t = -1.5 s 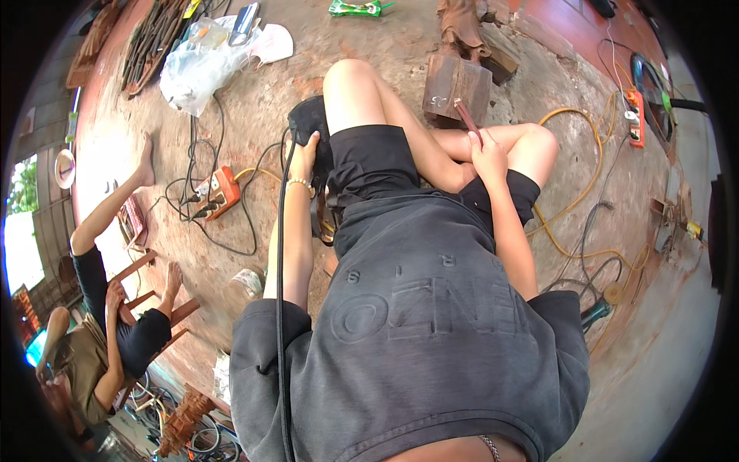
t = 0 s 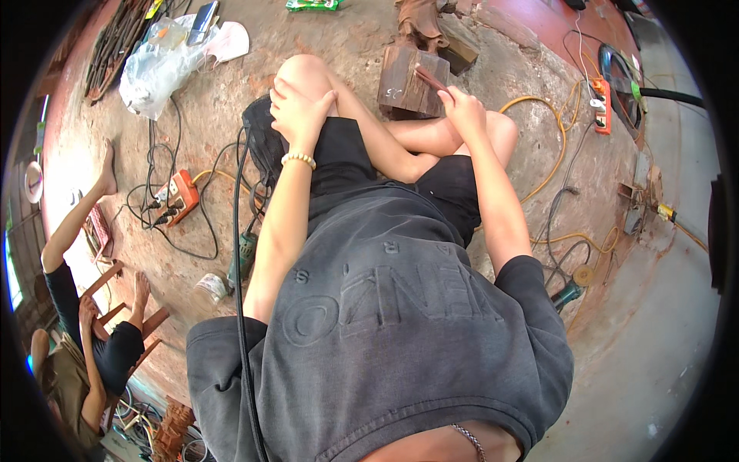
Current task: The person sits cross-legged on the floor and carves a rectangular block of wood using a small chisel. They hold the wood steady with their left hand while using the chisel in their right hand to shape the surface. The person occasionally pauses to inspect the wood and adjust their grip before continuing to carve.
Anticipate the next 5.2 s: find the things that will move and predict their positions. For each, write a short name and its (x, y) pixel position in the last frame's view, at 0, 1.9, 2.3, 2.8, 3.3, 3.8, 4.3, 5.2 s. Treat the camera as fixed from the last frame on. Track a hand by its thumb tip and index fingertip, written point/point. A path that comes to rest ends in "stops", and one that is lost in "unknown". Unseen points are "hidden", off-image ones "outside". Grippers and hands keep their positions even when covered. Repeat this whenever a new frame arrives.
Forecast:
reddish-brown stick-shaped hand tool: (433, 81) (409, 82) (421, 63) (408, 105) (411, 69) (452, 59) (429, 86) (418, 88)
right hand: (434, 96)/(442, 96) (418, 91)/(430, 92) (427, 78)/(438, 80) (423, 101)/(435, 99) (428, 82)/(441, 86) (465, 69)/(474, 76) (434, 86)/(445, 87) (426, 85)/(442, 86)

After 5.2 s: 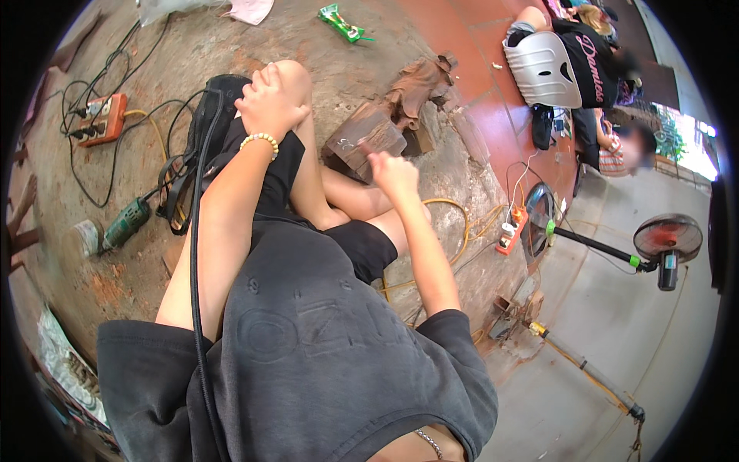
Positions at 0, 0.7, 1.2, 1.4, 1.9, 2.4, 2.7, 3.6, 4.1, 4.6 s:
reddish-brown stick-shaped hand tool: (369, 151) (353, 152) (380, 141) (361, 145) (374, 135) (379, 134) (383, 130) (475, 177) (386, 147) (404, 155)
left hand: (299, 109)/(270, 66) (337, 175)/(337, 135) (333, 171)/(336, 138) (335, 172)/(334, 134) (335, 169)/(333, 135) (345, 243)/(389, 214) (340, 245)/(383, 205) (344, 147)/(347, 107) (340, 169)/(339, 119) (334, 171)/(337, 126)
right hand: (379, 153)/(390, 161) (369, 158)/(376, 169) (382, 147)/(383, 159) (369, 149)/(372, 161) (378, 143)/(374, 156) (381, 142)/(381, 152) (387, 137)/(397, 147) (464, 188)/(483, 181) (386, 158)/(394, 166) (392, 159)/(401, 177)

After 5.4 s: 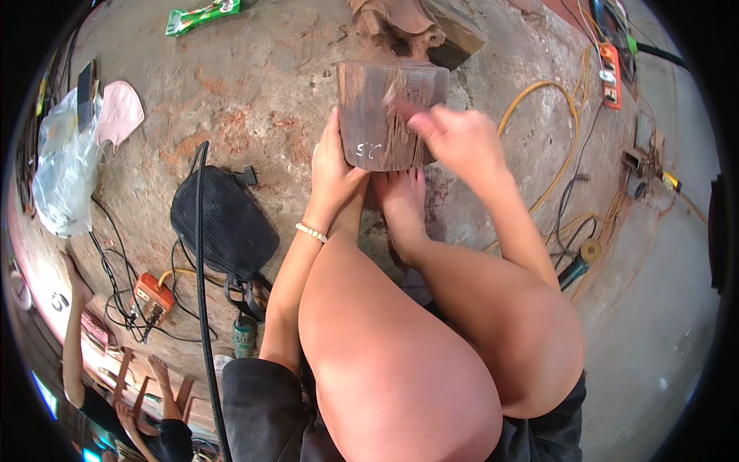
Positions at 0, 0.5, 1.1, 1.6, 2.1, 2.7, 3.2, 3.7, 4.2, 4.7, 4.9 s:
reddish-brown stick-shaped hand tool: (410, 112) (404, 122) (398, 102) (403, 102) (391, 110) (377, 112) (383, 147) (400, 89) (383, 113) (384, 115) (395, 105)
right hand: (415, 117)/(444, 127) (413, 137)/(448, 136) (418, 111)/(442, 98) (422, 119)/(441, 111) (409, 133)/(430, 127) (402, 124)/(425, 120) (406, 139)/(429, 137) (413, 121)/(438, 113) (408, 121)/(434, 117) (406, 124)/(434, 118) (412, 127)/(438, 123)

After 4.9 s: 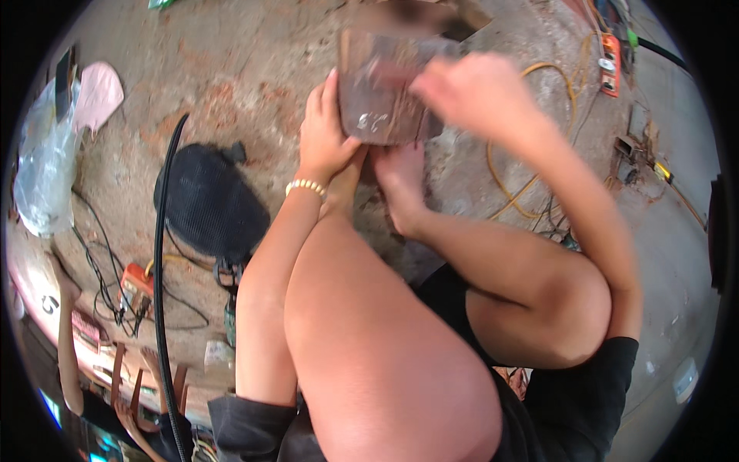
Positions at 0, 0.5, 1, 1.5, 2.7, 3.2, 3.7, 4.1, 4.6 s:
reddish-brown stick-shaped hand tool: (398, 74) (399, 106) (426, 80) (413, 102) (381, 136) (400, 99) (460, 54) outside outside
right hand: (417, 97)/(443, 95) (424, 105)/(448, 98) (450, 91)/(478, 92) (436, 110)/(461, 100) (406, 130)/(435, 119) (418, 110)/(449, 105) (467, 73)/(482, 62) outside (462, 4)/outside

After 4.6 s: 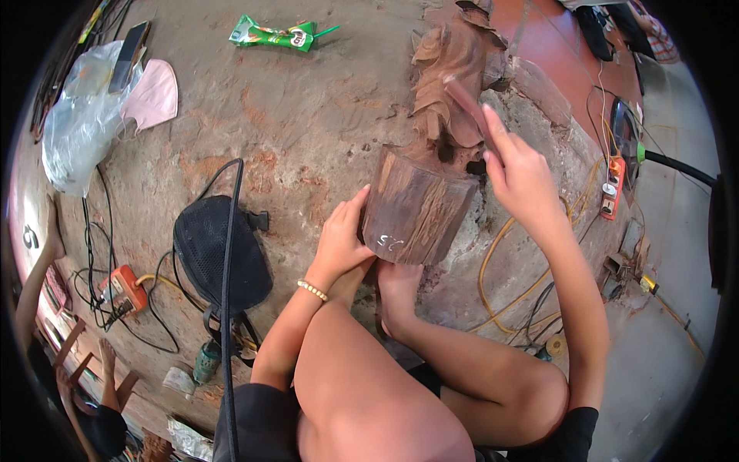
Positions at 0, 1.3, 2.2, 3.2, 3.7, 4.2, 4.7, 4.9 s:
reddish-brown stick-shaped hand tool: (469, 106) (508, 107) (498, 131) (489, 116) (504, 75) (489, 106) (468, 102) (472, 97)
left hand: (390, 242)/(370, 184) (365, 227)/(364, 174) (363, 225)/(361, 175) unknown
right hand: (499, 150)/(497, 103) (516, 138)/(519, 120) (530, 125)/(522, 113) (519, 125)/(513, 105) (519, 119)/(514, 96) (510, 134)/(510, 118) (494, 137)/(496, 132) (492, 127)/(492, 120)

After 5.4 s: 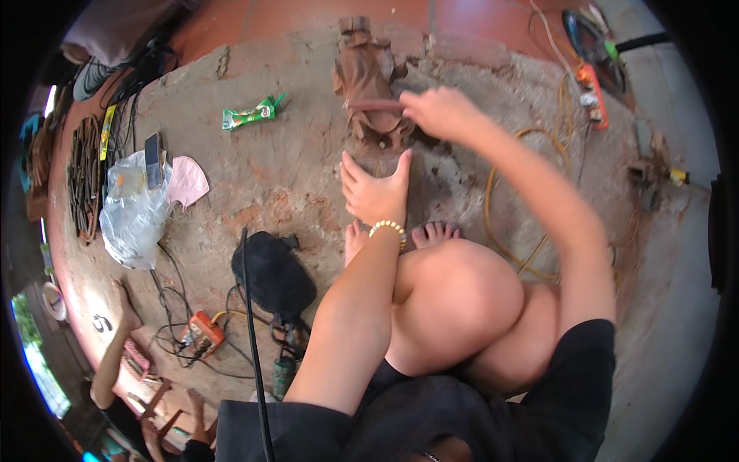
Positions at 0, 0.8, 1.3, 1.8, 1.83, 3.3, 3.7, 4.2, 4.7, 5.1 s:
reddish-brown stick-shaped hand tool: (376, 105) (388, 101) (382, 72) (363, 117) (364, 116) (366, 106) (389, 54) (391, 55) (370, 114) (380, 99)
left hand: (407, 154)/(344, 156) (414, 167)/(355, 146) (416, 166)/(372, 136) stops
right hand: (407, 114)/(412, 105) (413, 96)/(423, 90) (404, 78)/(414, 72) (398, 121)/(378, 105) (403, 113)/(379, 97) (403, 116)/(367, 110) (424, 93)/(395, 76) (427, 76)/(398, 52) (413, 126)/(379, 116) (422, 97)/(391, 91)

